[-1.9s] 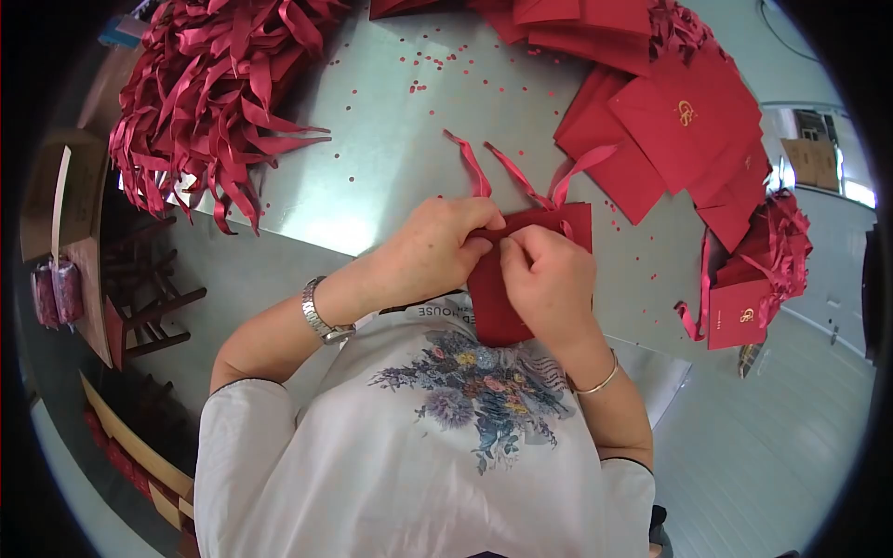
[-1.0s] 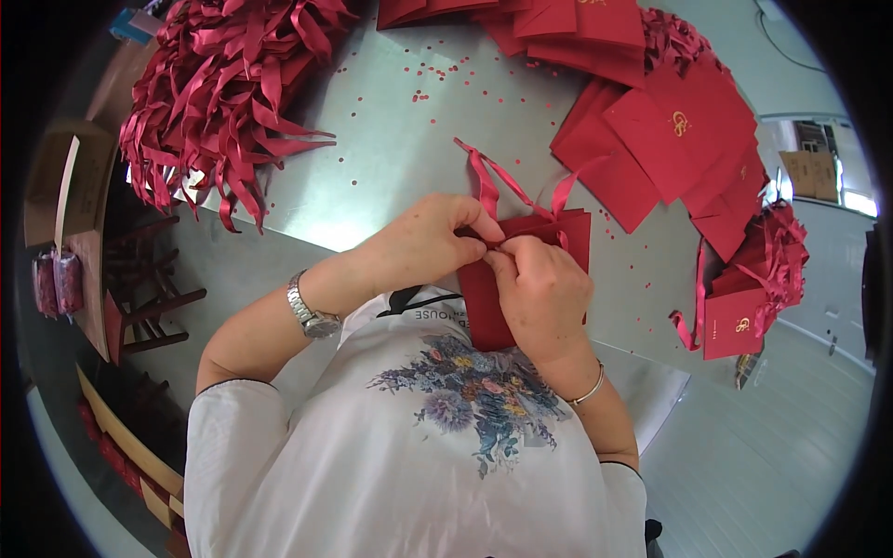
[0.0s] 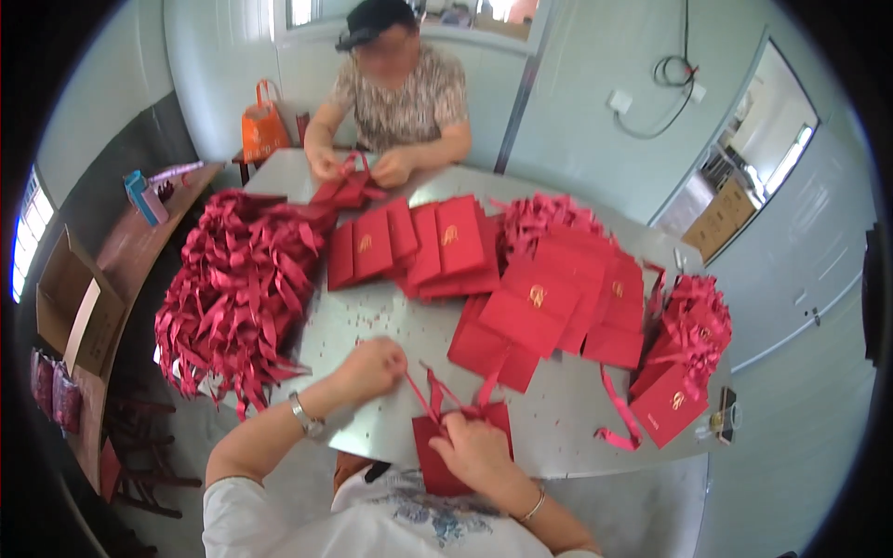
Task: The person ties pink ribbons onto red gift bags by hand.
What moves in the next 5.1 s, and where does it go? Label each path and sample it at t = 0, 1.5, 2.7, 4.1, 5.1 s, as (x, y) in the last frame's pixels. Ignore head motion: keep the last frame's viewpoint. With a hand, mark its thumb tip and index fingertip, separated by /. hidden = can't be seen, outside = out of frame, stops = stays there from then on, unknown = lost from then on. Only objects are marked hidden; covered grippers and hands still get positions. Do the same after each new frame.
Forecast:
red gift bag with gold logo: (462, 449) (461, 439) (461, 440) (482, 427) (663, 384)
pink satin ribbon: (435, 409) (457, 403) (458, 403) (473, 393) (678, 364)
left hand: (401, 370)/(401, 368) (423, 417)/(432, 410) (433, 394)/(444, 384) (458, 397)/(455, 384) (642, 376)/(644, 357)
right hand: (432, 439)/(450, 426) (476, 465)/(492, 432) (476, 464)/(491, 431) (506, 433)/(510, 413) (674, 395)/(700, 396)

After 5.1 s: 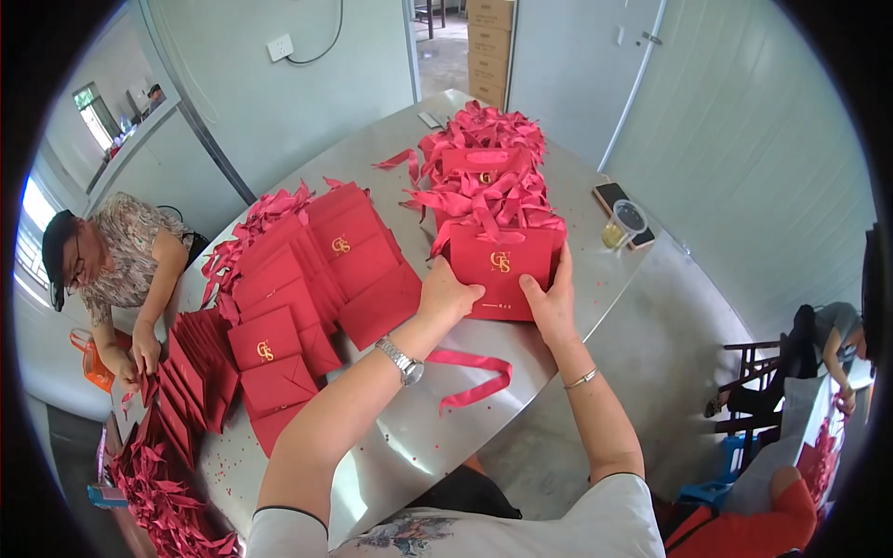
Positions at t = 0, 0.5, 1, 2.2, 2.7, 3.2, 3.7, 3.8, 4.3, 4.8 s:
red gift bag with gold logo: (501, 273) (493, 272) (473, 250) (473, 285) stops
pink satin ribbon: (500, 237) (490, 243) (470, 224) hidden hidden hidden hidden hidden hidden hidden
red gift bag with gold logo: (272, 361) (272, 361) (272, 361) (270, 368) (307, 446) (337, 490) (330, 494) (330, 494) (318, 476) (327, 494)
red gift bag with gold logo: hidden hidden hidden (307, 342) (307, 342) (326, 418) (309, 424) (305, 427) (326, 409) (326, 409)
pink satin ribbon: (491, 365) (491, 365) (491, 365) (440, 358) (474, 384) (431, 387) (437, 378) (426, 382) (368, 433) (351, 454)
left hand: (472, 287)/(457, 267) (470, 282)/(445, 259) (454, 263)/(434, 245) (242, 363)/(233, 348) (286, 450)/(271, 439) (304, 488)/(291, 478) (277, 453)/(260, 436) (279, 456)/(260, 438) (270, 483)/(242, 465) (292, 486)/(283, 473)
right hand: (525, 273)/(562, 240) (564, 138)/(555, 151) (500, 107)/(482, 112) (447, 340)/(437, 325) (403, 363)/(404, 356) (341, 410)/(346, 379) (342, 418)/(345, 406) (333, 423)/(339, 403) (316, 454)/(309, 431) (309, 476)/(309, 472)

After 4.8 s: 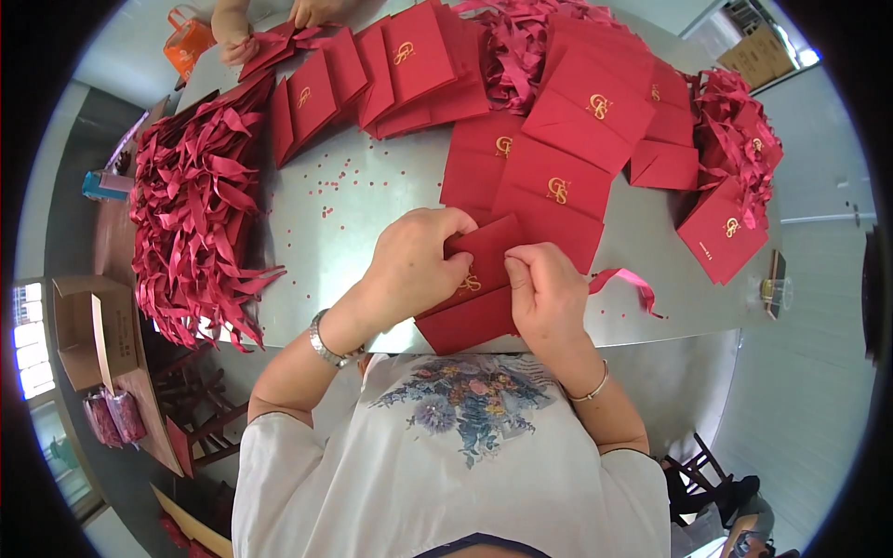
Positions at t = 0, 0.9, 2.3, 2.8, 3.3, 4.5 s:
red gift bag with gold logo: (472, 286) (470, 309) (476, 306) (470, 303) (470, 303) (481, 314)
pink satin ribbon: (611, 275) (606, 270) (493, 251) (507, 270) (563, 299) (499, 269)
left hand: (460, 255)/(464, 233) (469, 261)/(477, 242) (419, 224)/(423, 210) (420, 283)/(416, 271) (412, 290)/(411, 287) (431, 297)/(436, 284)
right hand: (509, 259)/(518, 255) (485, 255)/(495, 261) (498, 269)/(506, 246) (520, 298)/(521, 251) (631, 356)/(628, 332) (463, 314)/(463, 313)

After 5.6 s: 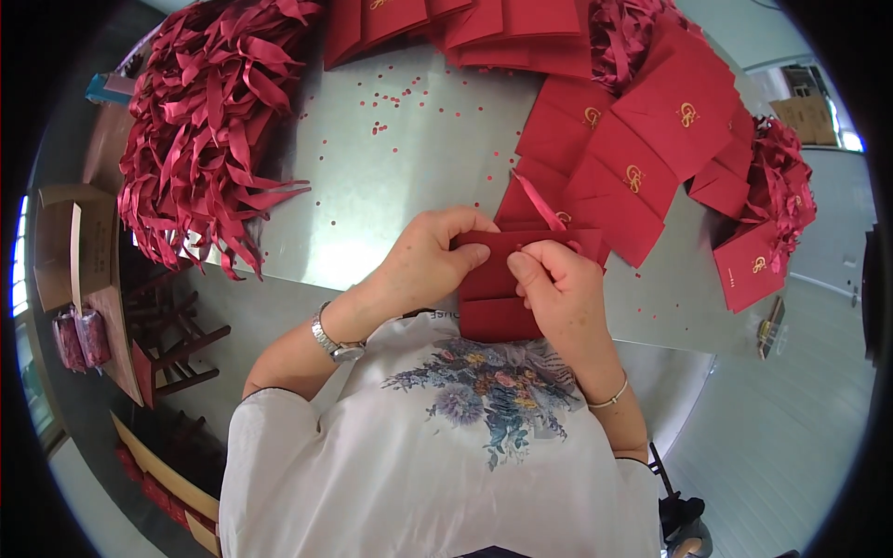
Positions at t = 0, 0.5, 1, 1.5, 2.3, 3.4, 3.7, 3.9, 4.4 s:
pink satin ribbon: (558, 227) (568, 243) (549, 214) (552, 209) (556, 212) (556, 208) (560, 233) (561, 236) (567, 262)
left hand: (481, 255)/(490, 242) (483, 251)/(490, 244) (488, 251)/(498, 238) (490, 247)/(504, 237) (488, 249)/(497, 232) (492, 252)/(506, 236) (482, 235)/(486, 240) (473, 244)/(477, 247) (468, 228)/(472, 229)
right hand: (509, 260)/(517, 271) (504, 264)/(523, 273) (507, 258)/(527, 268) (512, 248)/(532, 260) (509, 252)/(529, 266) (507, 246)/(531, 256) (484, 262)/(512, 271) (482, 265)/(512, 276) (524, 332)/(524, 318)

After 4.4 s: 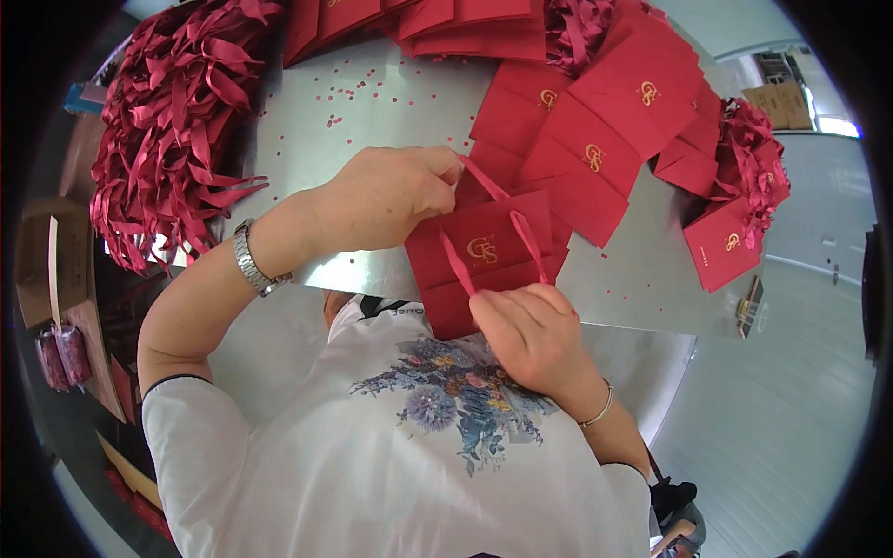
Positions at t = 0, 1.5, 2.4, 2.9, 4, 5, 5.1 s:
red gift bag with gold logo: (481, 265) (465, 258) (475, 266) (562, 203) (538, 209) (546, 217) (543, 218)
pink satin ribbon: (527, 244) (451, 213) (420, 225) (531, 122) stops
bunch of pink ribbons: hidden hidden hidden hidden (562, 36) (657, 204) (653, 198)
left hand: (423, 214)/(427, 215) (449, 130)/(457, 129) (434, 247)/(437, 207) (447, 202)/(453, 159) (533, 207)/(539, 168) (525, 192)/(537, 157) (520, 191)/(534, 155)
right hand: (486, 317)/(483, 301) (482, 313)/(503, 257) (511, 312)/(548, 253) (489, 285)/(518, 227) (571, 18)/(565, 14) (689, 229)/(693, 206) (672, 243)/(681, 210)

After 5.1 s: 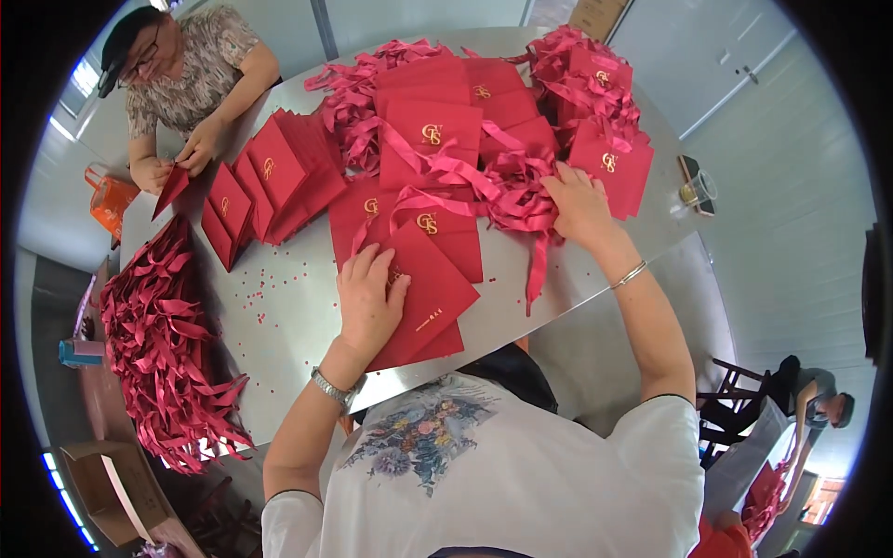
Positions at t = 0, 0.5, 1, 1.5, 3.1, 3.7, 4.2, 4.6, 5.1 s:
red gift bag with gold logo: (417, 292) (410, 300) (410, 308) (396, 337) (392, 343) (397, 344) stops
pink satin ribbon: hidden (528, 250) (498, 261) (496, 283) (487, 280) (388, 287) (388, 293) (404, 286) (438, 297)
left hand: (403, 280)/(391, 250) (388, 276)/(376, 240) (392, 277)/(382, 253) (387, 299)/(387, 282) (383, 301)/(393, 290) (354, 280)/(360, 277) (339, 284)/(344, 281) (370, 326)/(364, 316) (363, 333)/(357, 327)
right hand: (562, 211)/(548, 180) (549, 296)/(532, 282) (488, 289)/(486, 286) (406, 295)/(407, 286) (400, 298)/(403, 282) (409, 312)/(408, 282) (411, 313)/(409, 285) (413, 308)/(412, 278) (477, 313)/(462, 273)

